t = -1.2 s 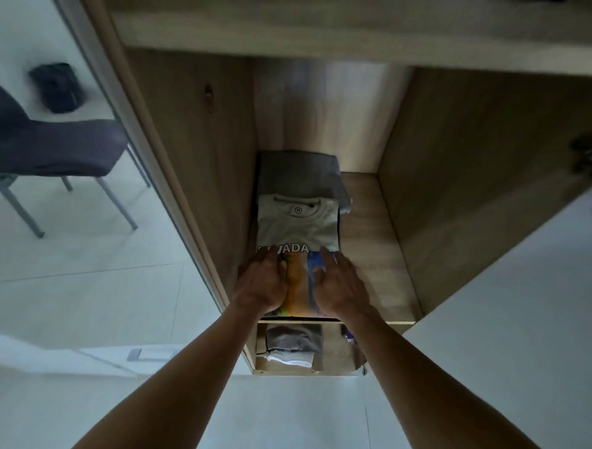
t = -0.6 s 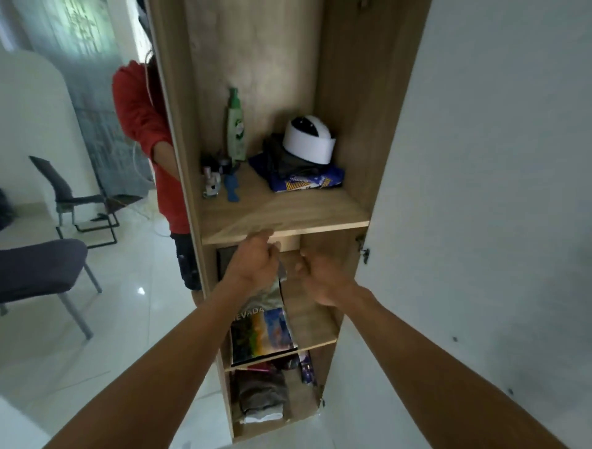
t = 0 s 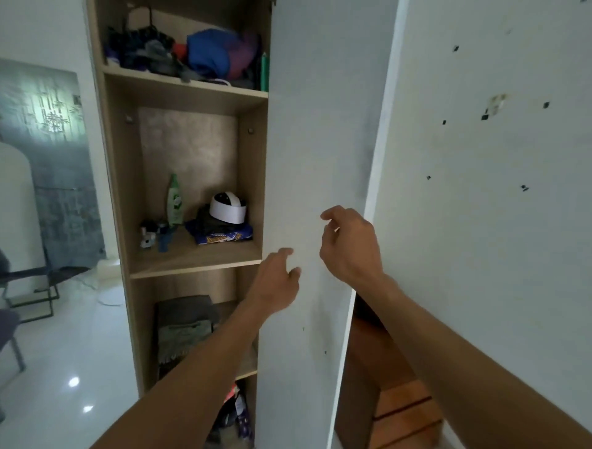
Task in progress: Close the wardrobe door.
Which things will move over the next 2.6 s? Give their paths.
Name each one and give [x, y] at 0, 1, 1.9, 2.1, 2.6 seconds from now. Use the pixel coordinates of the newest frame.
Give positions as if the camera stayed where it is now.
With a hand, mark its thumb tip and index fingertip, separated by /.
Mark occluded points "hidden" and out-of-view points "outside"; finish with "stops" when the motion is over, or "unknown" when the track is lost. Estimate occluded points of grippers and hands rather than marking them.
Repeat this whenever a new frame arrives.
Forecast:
white wardrobe door: [319, 185] [325, 159] [218, 170] [198, 157] [182, 151]
left hand: [298, 267]/[293, 248] [369, 254]/[354, 222] [198, 251]/[193, 228] [170, 246]/[165, 224] [139, 232]/[117, 157]
right hand: [332, 223]/[326, 211] [372, 180]/[374, 166] [164, 142]/[176, 100] [130, 131]/[147, 93] [130, 128]/[134, 94]

